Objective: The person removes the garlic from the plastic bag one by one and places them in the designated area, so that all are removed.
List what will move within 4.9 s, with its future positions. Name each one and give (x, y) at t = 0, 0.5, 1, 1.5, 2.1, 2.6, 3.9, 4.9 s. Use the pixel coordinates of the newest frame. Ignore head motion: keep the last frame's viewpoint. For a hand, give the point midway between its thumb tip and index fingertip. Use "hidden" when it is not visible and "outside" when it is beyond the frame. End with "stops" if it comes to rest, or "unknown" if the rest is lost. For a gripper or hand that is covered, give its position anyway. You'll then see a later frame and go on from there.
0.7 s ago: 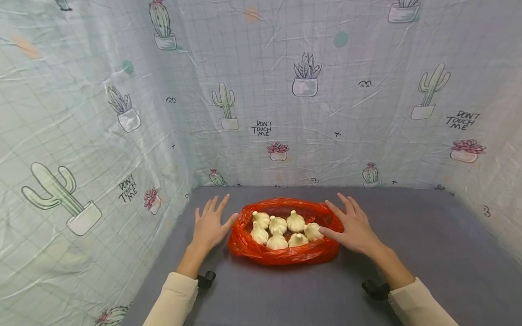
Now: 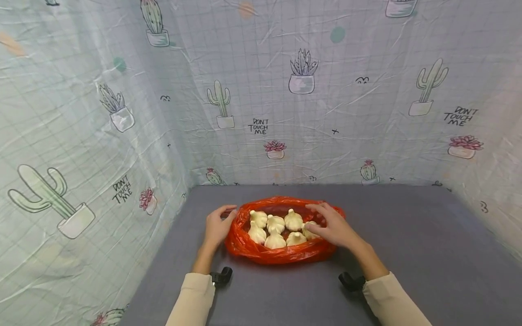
white garlic bulb: (311, 231) (311, 231) (311, 231) (311, 230) (313, 227) (319, 221) (338, 207) (351, 210)
right hand: (304, 218) (303, 225) (304, 232) (306, 232) (309, 226) (315, 220) (337, 204) (350, 206)

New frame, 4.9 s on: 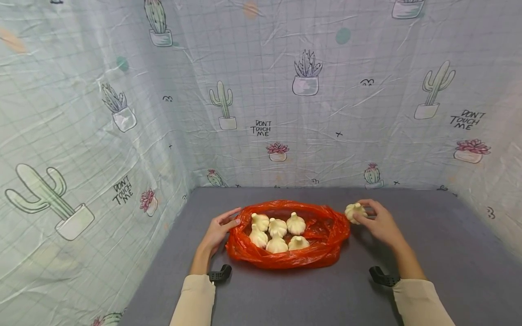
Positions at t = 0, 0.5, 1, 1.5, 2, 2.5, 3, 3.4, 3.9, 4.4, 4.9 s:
right hand: (354, 210) (358, 213) (358, 212) (356, 211) (355, 212) (359, 207) (350, 197) (327, 208) (310, 221) (303, 229) (299, 237)

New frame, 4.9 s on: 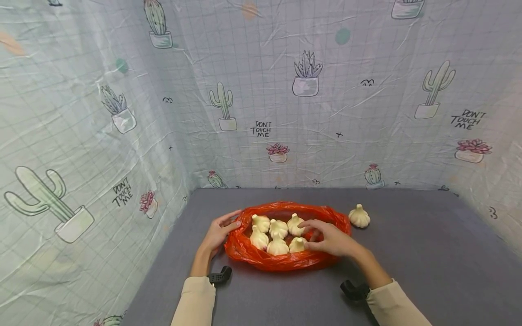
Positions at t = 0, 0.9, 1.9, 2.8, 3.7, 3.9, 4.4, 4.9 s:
white garlic bulb: (299, 245) (299, 247) (304, 240) (315, 227) (329, 217) (333, 215) (347, 210) (361, 207)
right hand: (300, 238) (296, 245) (301, 240) (312, 226) (327, 216) (332, 214) (346, 208) (360, 204)

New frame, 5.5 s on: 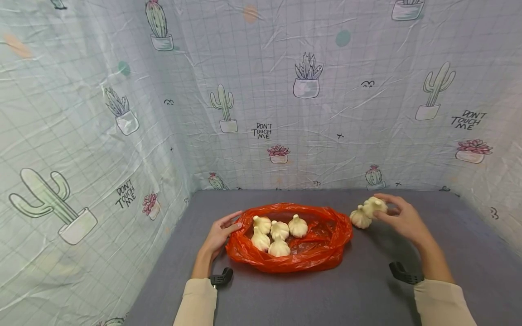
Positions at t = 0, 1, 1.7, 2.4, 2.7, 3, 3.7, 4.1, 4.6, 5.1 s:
white garlic bulb: (374, 208) (383, 217) (382, 219) (382, 219) stops
right hand: (373, 204) (382, 213) (381, 215) (380, 215) (381, 215) (386, 209) (364, 197) (333, 205) (304, 224) (297, 225)

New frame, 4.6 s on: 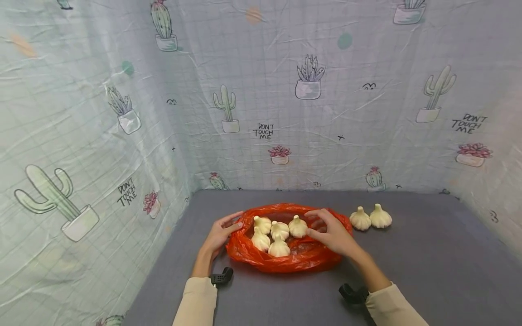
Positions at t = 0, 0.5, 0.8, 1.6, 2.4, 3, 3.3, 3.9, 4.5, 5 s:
white garlic bulb: (299, 227) (299, 227) (298, 227) (298, 229) (303, 222) (312, 215) (321, 210) (337, 204) (353, 200) (369, 198)
right hand: (304, 224) (298, 225) (296, 227) (297, 230) (302, 224) (311, 216) (321, 212) (337, 205) (352, 200) (369, 197)

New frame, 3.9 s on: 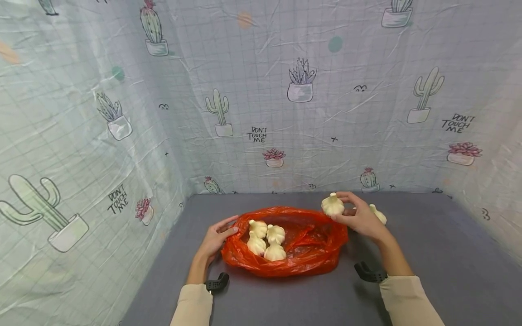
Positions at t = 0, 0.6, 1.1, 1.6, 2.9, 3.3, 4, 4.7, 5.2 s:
white garlic bulb: (332, 206) (347, 201) (363, 199) (378, 199) (398, 213) (399, 219) (397, 220) (399, 223) (399, 224)
right hand: (332, 206) (346, 202) (363, 198) (378, 197) (398, 212) (400, 218) (399, 220) (400, 215) (396, 202)

